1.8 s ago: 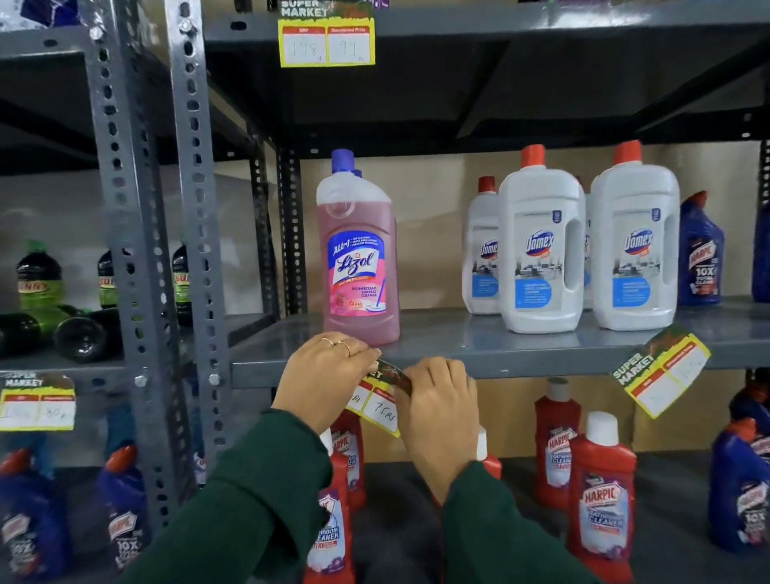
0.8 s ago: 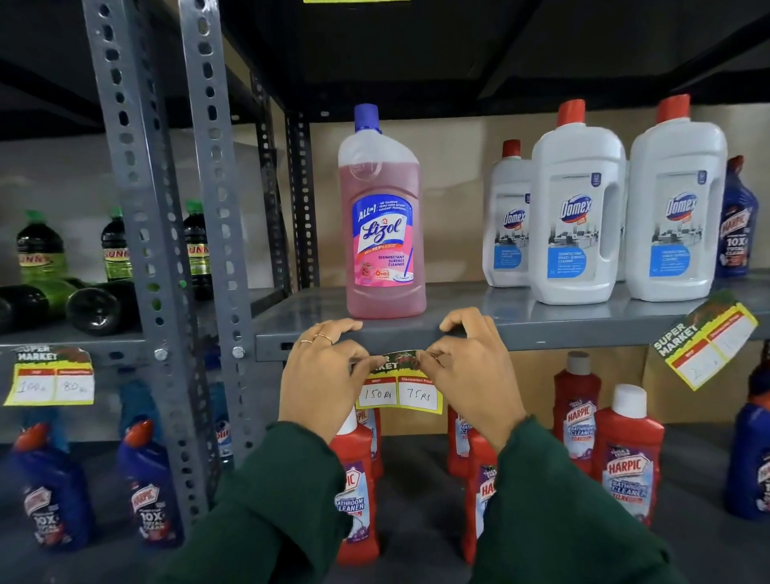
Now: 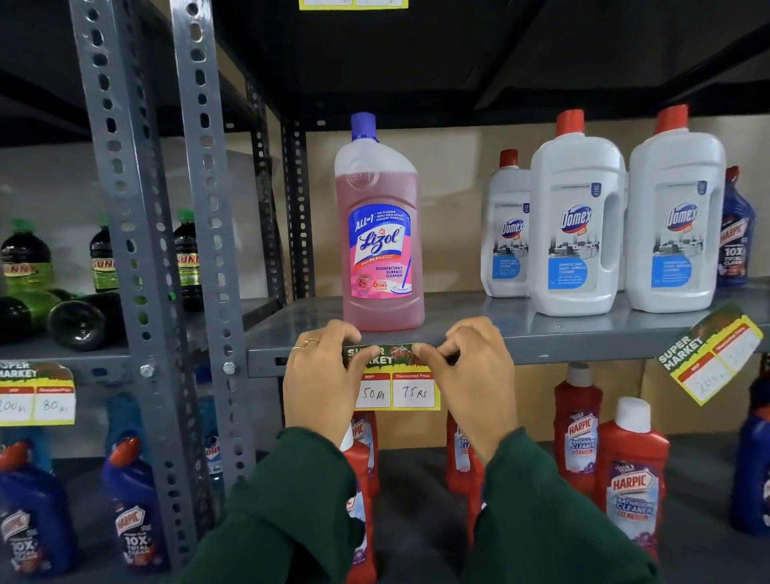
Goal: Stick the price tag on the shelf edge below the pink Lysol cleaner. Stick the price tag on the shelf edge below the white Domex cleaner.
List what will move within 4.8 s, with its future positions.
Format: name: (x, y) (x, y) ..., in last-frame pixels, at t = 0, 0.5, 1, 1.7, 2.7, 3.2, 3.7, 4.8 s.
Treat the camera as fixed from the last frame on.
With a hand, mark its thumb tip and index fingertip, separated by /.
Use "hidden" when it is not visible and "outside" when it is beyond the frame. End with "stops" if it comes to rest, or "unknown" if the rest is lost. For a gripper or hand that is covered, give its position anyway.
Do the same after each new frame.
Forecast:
yellow price tag marked 200/160: (711, 354) (711, 354) (711, 354) (711, 354) (674, 375) (680, 379) (686, 361) (715, 359)
left hand: (373, 345)/(360, 340) (377, 342)/(375, 335) (339, 345)/(361, 333) (578, 338)/(574, 318) (680, 347)/(671, 352) (678, 347)/(678, 354) (680, 326)/(679, 332) (653, 301)/(646, 283)
right hand: (417, 348)/(441, 356) (412, 348)/(429, 335) (432, 344)/(431, 336) (668, 344)/(644, 305) (732, 348)/(723, 351) (718, 349)/(723, 353) (709, 328)/(725, 336) (762, 319)/(755, 338)

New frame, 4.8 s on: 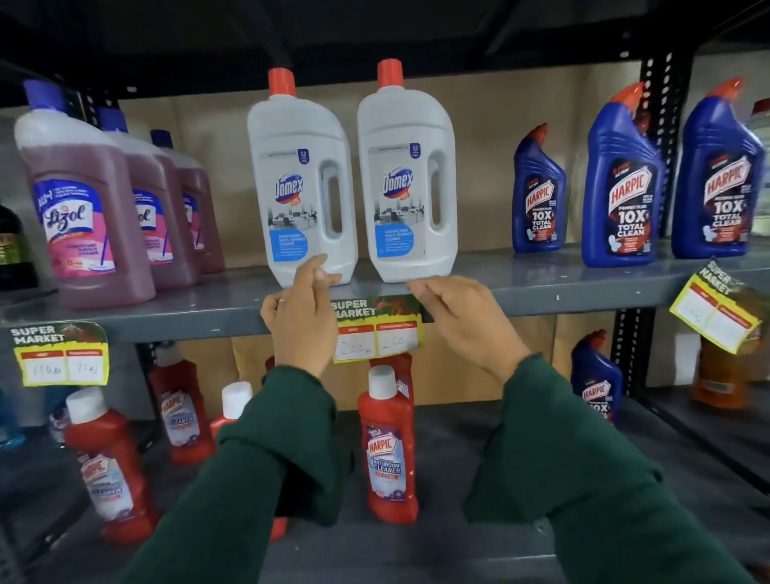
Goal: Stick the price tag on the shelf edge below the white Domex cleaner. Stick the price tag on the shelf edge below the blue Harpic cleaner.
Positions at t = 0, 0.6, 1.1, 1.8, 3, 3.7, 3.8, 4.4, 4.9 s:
yellow price tag marked 120/100: (718, 307) (729, 299) outside outside (754, 398) outside outside outside outside
left hand: (313, 272)/(324, 254) (644, 277)/(633, 268) (651, 287)/(649, 273) (658, 284)/(650, 267) (658, 263)/(648, 262) (677, 359)/(681, 348) (693, 344)/(703, 339) (684, 291)/(676, 297) (679, 291)/(665, 304)
right hand: (417, 288)/(423, 307) (682, 279)/(720, 254) (725, 311)/(738, 307) (618, 433)/(615, 435) (619, 432)/(620, 407) (743, 411)/(720, 392) (758, 381)/(734, 349) (715, 303)/(712, 302) (714, 292)/(720, 293)

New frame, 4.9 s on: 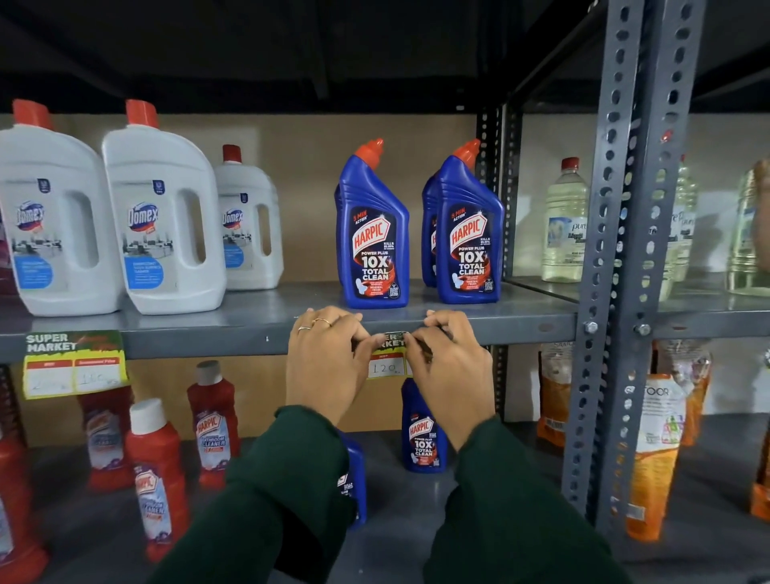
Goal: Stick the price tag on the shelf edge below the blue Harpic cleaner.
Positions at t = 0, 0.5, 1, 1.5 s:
left hand: (381, 337)/(366, 349) (380, 322)/(363, 329) (382, 316)/(368, 319) (353, 314)/(358, 315)
right hand: (408, 339)/(418, 340) (409, 325)/(424, 325) (412, 318)/(427, 313) (441, 331)/(429, 315)

